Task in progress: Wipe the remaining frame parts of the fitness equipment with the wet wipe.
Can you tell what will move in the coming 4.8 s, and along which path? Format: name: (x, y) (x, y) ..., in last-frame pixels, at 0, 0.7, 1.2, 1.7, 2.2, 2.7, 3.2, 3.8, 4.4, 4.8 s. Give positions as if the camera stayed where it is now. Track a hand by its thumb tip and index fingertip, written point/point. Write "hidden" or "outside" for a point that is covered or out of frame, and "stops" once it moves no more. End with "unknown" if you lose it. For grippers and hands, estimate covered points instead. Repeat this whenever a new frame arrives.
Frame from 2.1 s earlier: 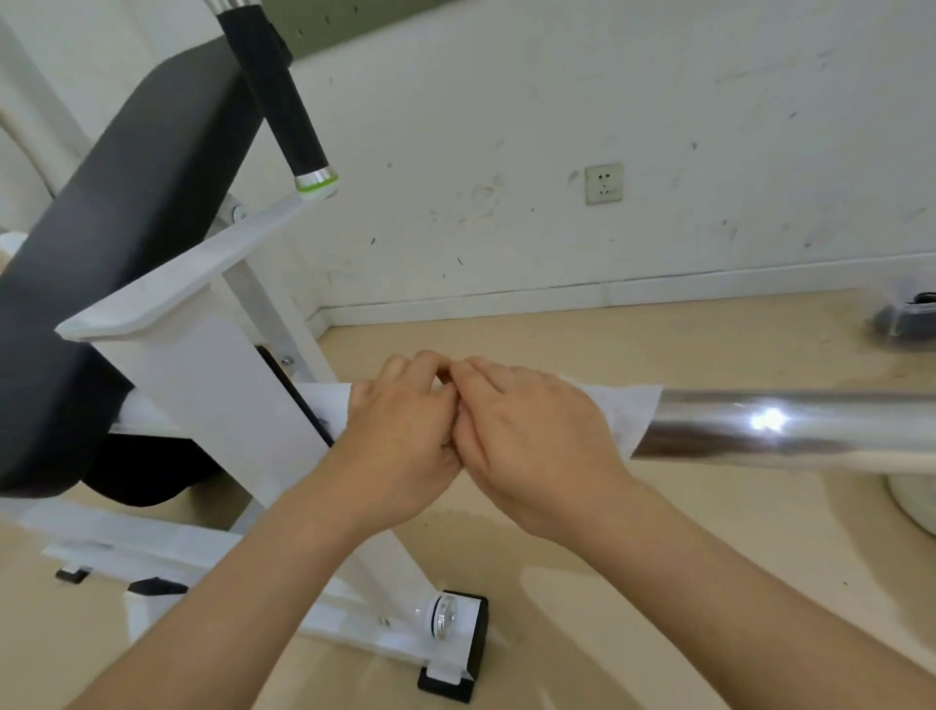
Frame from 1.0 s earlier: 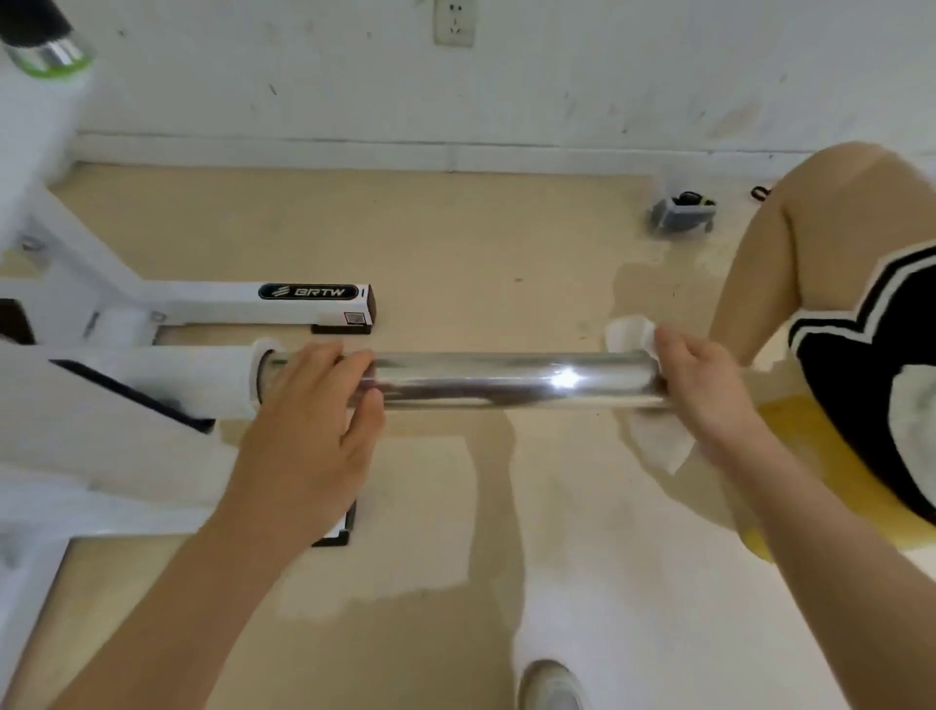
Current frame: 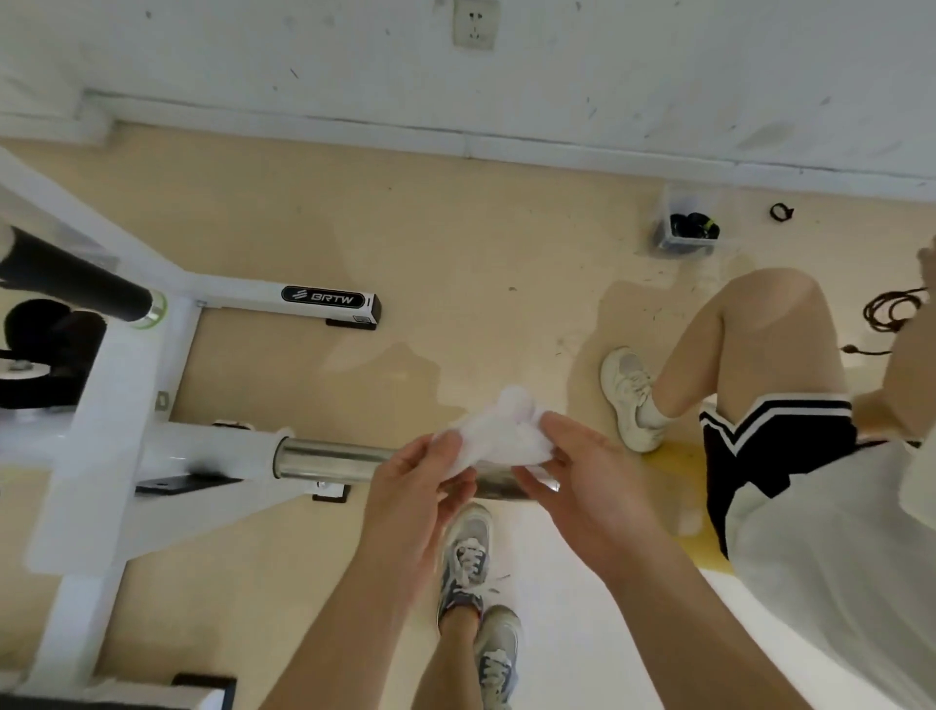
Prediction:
white wet wipe: (500, 435) (539, 308) (478, 219) (343, 175) (268, 179) (326, 260) (312, 296) (312, 298) (289, 308) (268, 307)
left hand: (466, 445)/(472, 447) (488, 319)/(494, 294) (442, 325)/(437, 263) (344, 207)/(334, 197) (248, 186)/(257, 183) (297, 262)/(309, 280) (289, 298)/(285, 313) (312, 295)/(301, 307) (316, 313)/(314, 303) (319, 313)/(312, 309)
right hand: (539, 425)/(517, 427) (566, 287)/(546, 286) (515, 217)/(491, 177) (366, 175)/(342, 166) (274, 159)/(280, 152) (309, 234)/(314, 238) (299, 281)/(280, 276) (330, 294)/(304, 290) (290, 303)/(271, 313) (271, 300)/(273, 312)

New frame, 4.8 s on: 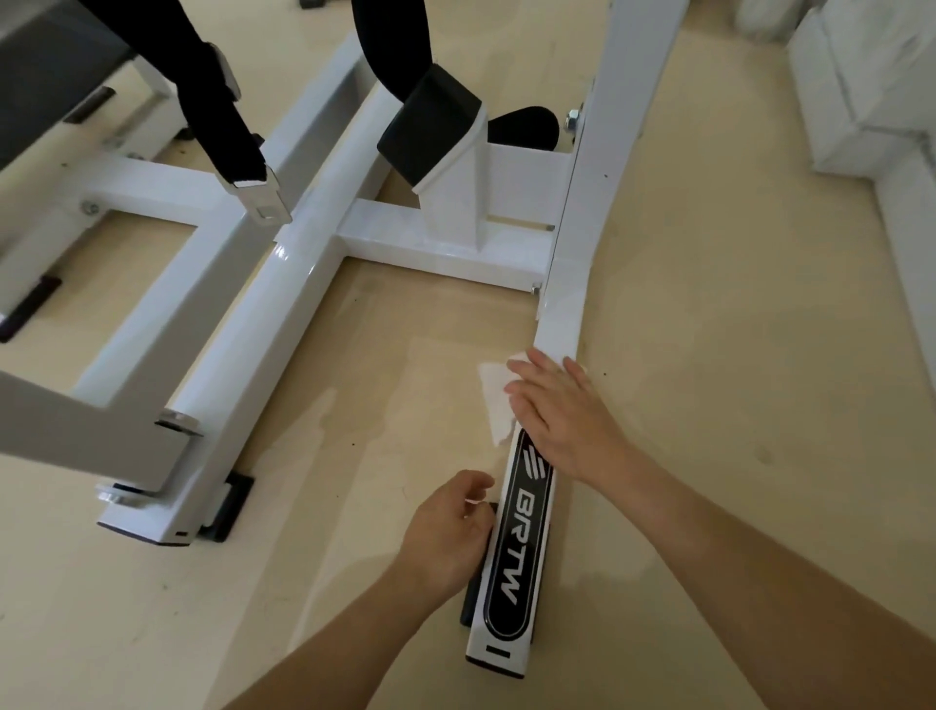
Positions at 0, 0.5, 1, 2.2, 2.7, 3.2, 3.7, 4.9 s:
white wet wipe: (505, 392) (533, 340) (535, 365) (514, 565) (535, 447) (547, 415) (569, 283) (514, 252)
left hand: (480, 501)/(496, 481) (525, 428)/(542, 413) (517, 410)/(519, 367) (534, 580)/(493, 548) (544, 460)/(507, 442) (557, 424)/(518, 418) (579, 303)/(560, 309) (501, 295)/(522, 244)
right hand: (512, 399)/(502, 401) (545, 333)/(591, 318) (537, 367)/(582, 331) (572, 509)/(558, 455) (569, 506)/(548, 456) (557, 466)/(552, 404) (563, 316)/(551, 281) (533, 344)/(556, 306)

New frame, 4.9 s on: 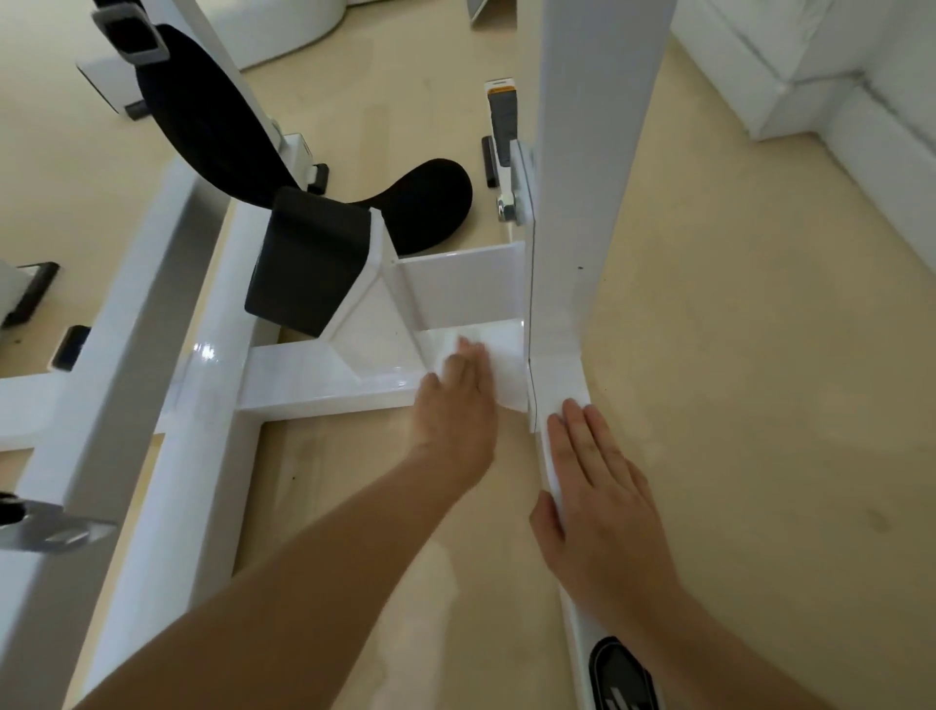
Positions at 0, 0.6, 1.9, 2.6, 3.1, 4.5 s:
white wet wipe: (475, 359) (475, 368) hidden (482, 326) (390, 404) (206, 546)
left hand: (479, 418)/(482, 346) (451, 415)/(469, 335) (462, 332)/(478, 293) (461, 351)/(479, 305) (408, 420)/(376, 372) (210, 669)/(180, 634)
right hand: (551, 495)/(558, 423) (558, 489)/(552, 408) (429, 306)/(424, 305) unknown

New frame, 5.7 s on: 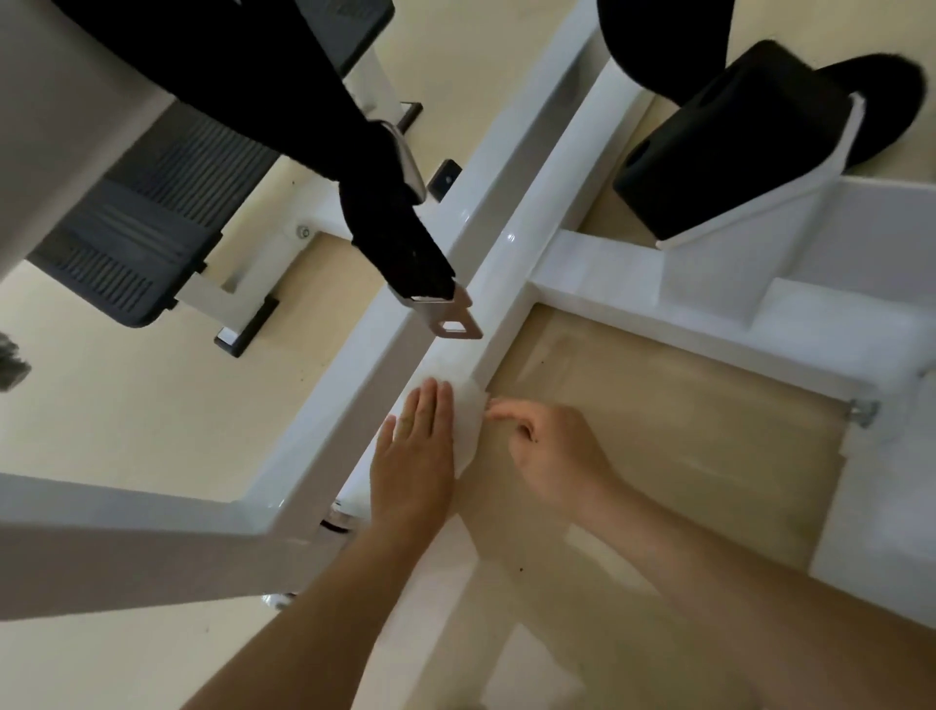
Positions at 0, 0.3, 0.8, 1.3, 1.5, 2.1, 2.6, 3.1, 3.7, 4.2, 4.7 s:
white wet wipe: (459, 407) (506, 328) (636, 254) (649, 282) (656, 306) (710, 285) (821, 236) (809, 52) (859, 61) (841, 111) (802, 111)
left hand: (441, 446)/(437, 387) (489, 355)/(480, 303) (628, 316)/(654, 243) (633, 316)/(650, 270) (641, 295)/(656, 267) (681, 282)/(678, 279) (799, 224)/(818, 213) (783, 117)/(830, 34) (803, 93)/(841, 91) (733, 195)/(781, 145) (751, 148)/(752, 141)
right hand: (514, 427)/(478, 410) (596, 432)/(562, 414) (673, 427)/(643, 425) (778, 428)/(750, 402) (768, 424)/(736, 418) (755, 382)/(738, 359) (813, 251)/(793, 233) (756, 150)/(835, 28) (803, 171)/(857, 35) (806, 226)/(861, 85) (802, 214)/(863, 77)

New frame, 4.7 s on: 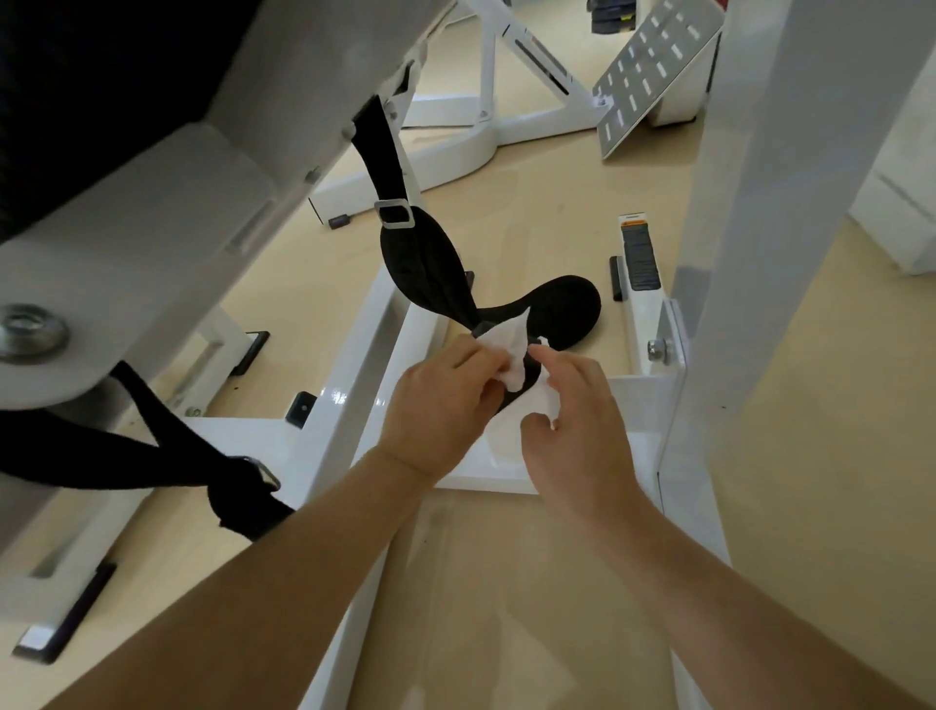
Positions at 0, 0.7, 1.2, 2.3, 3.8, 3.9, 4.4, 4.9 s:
white wet wipe: (515, 356) (517, 323) (493, 316) (648, 379) (755, 311) (748, 313) (814, 351) (764, 283)
left hand: (496, 380)/(498, 371) (496, 308)/(492, 330) (469, 307)/(477, 335) (626, 372)/(637, 370) (758, 306)/(782, 284) (794, 317)/(792, 281) (750, 350)/(774, 277) (751, 317)/(752, 258)
right hand: (537, 411)/(533, 340) (538, 411)/(532, 345) (532, 418)/(528, 352) (688, 505)/(652, 480) (703, 382)/(720, 397) (698, 378)/(709, 389) (819, 335)/(832, 386) (762, 307)/(773, 246)

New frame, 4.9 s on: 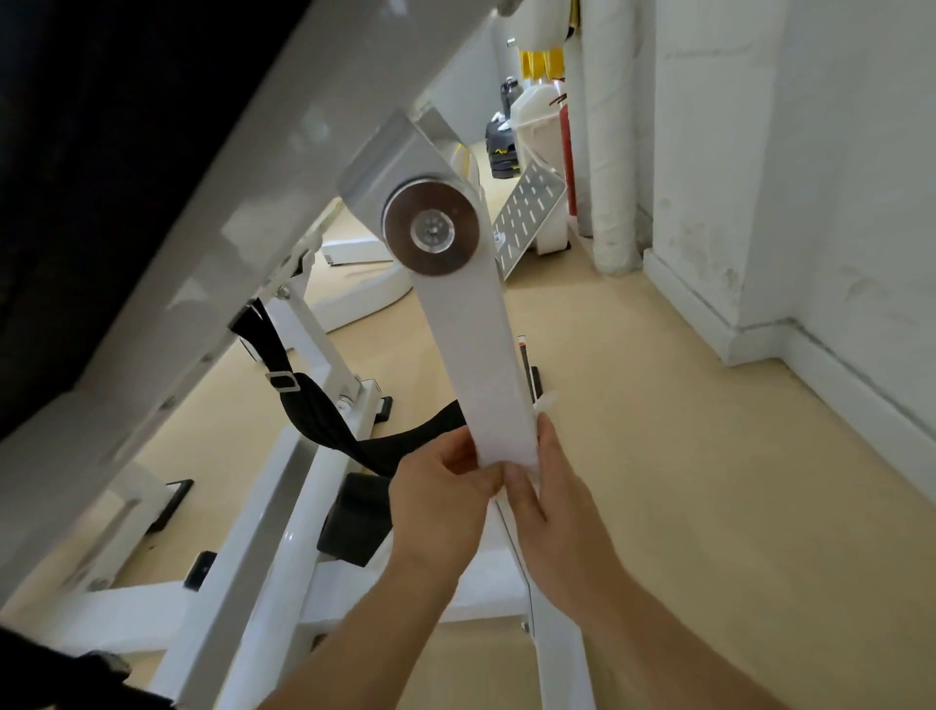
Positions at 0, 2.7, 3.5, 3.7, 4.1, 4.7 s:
white wet wipe: (515, 436) (508, 328) (566, 526) (569, 531) (574, 531) (560, 672)
left hand: (511, 462)/(503, 420) (419, 455)/(480, 377) (554, 518)/(570, 461) (571, 550)/(571, 489) (548, 523)/(530, 505) (528, 651)/(519, 613)
right hand: (504, 460)/(527, 403) (482, 426)/(519, 307) (559, 579)/(569, 510) (535, 590)/(567, 522) (528, 587)/(571, 523) outside/(515, 682)

